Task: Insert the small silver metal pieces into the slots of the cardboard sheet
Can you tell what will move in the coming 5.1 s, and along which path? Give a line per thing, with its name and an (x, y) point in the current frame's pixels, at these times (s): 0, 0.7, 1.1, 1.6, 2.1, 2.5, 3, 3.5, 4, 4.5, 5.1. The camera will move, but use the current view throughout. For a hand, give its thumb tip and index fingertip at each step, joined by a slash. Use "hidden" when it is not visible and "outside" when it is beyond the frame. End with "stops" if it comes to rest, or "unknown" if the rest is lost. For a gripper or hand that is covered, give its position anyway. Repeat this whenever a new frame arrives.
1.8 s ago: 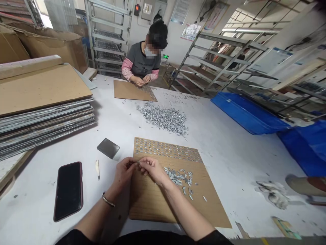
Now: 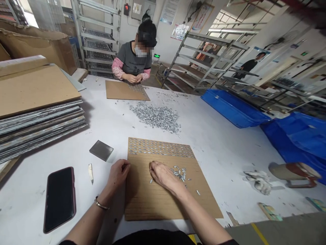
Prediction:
right hand: (152, 169)/(150, 172) (142, 154)/(141, 158) (141, 154)/(141, 156) (138, 151)/(136, 152) (138, 151)/(137, 153) (130, 162)/(131, 163) (130, 165)/(132, 164) stops

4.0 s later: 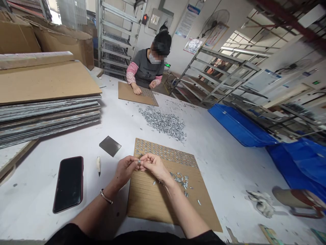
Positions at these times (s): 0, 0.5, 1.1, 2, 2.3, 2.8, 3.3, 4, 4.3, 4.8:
small silver metal piece: (140, 162) (139, 163) (139, 162) (141, 164) (141, 166) (141, 166) (141, 167) (142, 149) (143, 149) hidden
right hand: (139, 162)/(140, 161) (139, 163)/(140, 161) (139, 162)/(141, 162) (141, 165)/(142, 164) (141, 167)/(142, 165) (141, 167)/(142, 166) (143, 166)/(144, 166) (144, 150)/(142, 153) (144, 150)/(143, 151) (167, 165)/(165, 168)

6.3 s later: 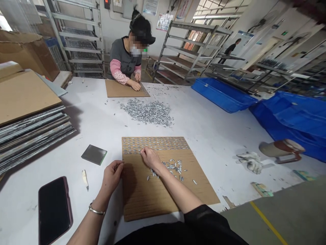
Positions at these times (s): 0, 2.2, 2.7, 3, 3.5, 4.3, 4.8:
right hand: (142, 152)/(142, 154) (146, 153)/(146, 156) (145, 152)/(144, 153) (147, 151)/(148, 152) (158, 162)/(156, 162) (155, 155)/(154, 156) (151, 152)/(147, 154)

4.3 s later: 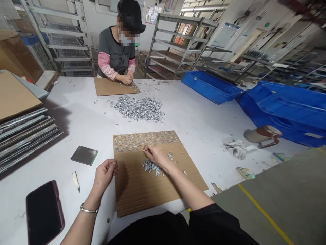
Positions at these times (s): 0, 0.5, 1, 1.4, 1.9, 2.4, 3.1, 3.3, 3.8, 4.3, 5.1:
right hand: (146, 152)/(145, 153) (142, 149)/(139, 151) (150, 157)/(148, 158) (148, 147)/(147, 150) (149, 144)/(149, 145) (152, 150)/(150, 151) (150, 145)/(150, 148) (151, 146)/(150, 148) (146, 148)/(145, 149) (146, 147)/(145, 148) (155, 146)/(153, 148)

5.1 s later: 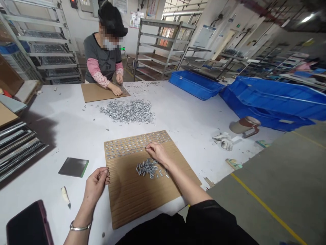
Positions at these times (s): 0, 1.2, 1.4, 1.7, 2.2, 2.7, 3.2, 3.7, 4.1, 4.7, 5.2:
small silver metal piece: hidden hidden hidden hidden (155, 152) (150, 147) (150, 145) hidden hidden hidden hidden
right hand: (147, 150)/(146, 151) (151, 154)/(148, 154) (148, 148)/(147, 150) (146, 148)/(147, 150) (156, 152)/(155, 154) (152, 147)/(151, 150) (151, 146)/(151, 145) (159, 152)/(158, 153) (159, 145)/(157, 146) (154, 141)/(155, 146) (154, 142)/(154, 143)

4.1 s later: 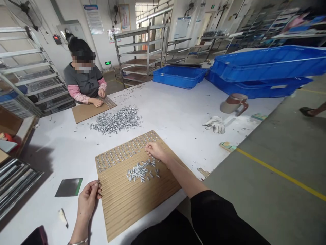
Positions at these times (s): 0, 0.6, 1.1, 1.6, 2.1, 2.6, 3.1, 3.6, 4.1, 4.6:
right hand: (146, 148)/(145, 150) (143, 146)/(144, 151) (143, 147)/(144, 147) (140, 150)/(140, 152) (140, 150)/(140, 151) (145, 148)/(143, 150) (145, 148)/(141, 150) stops

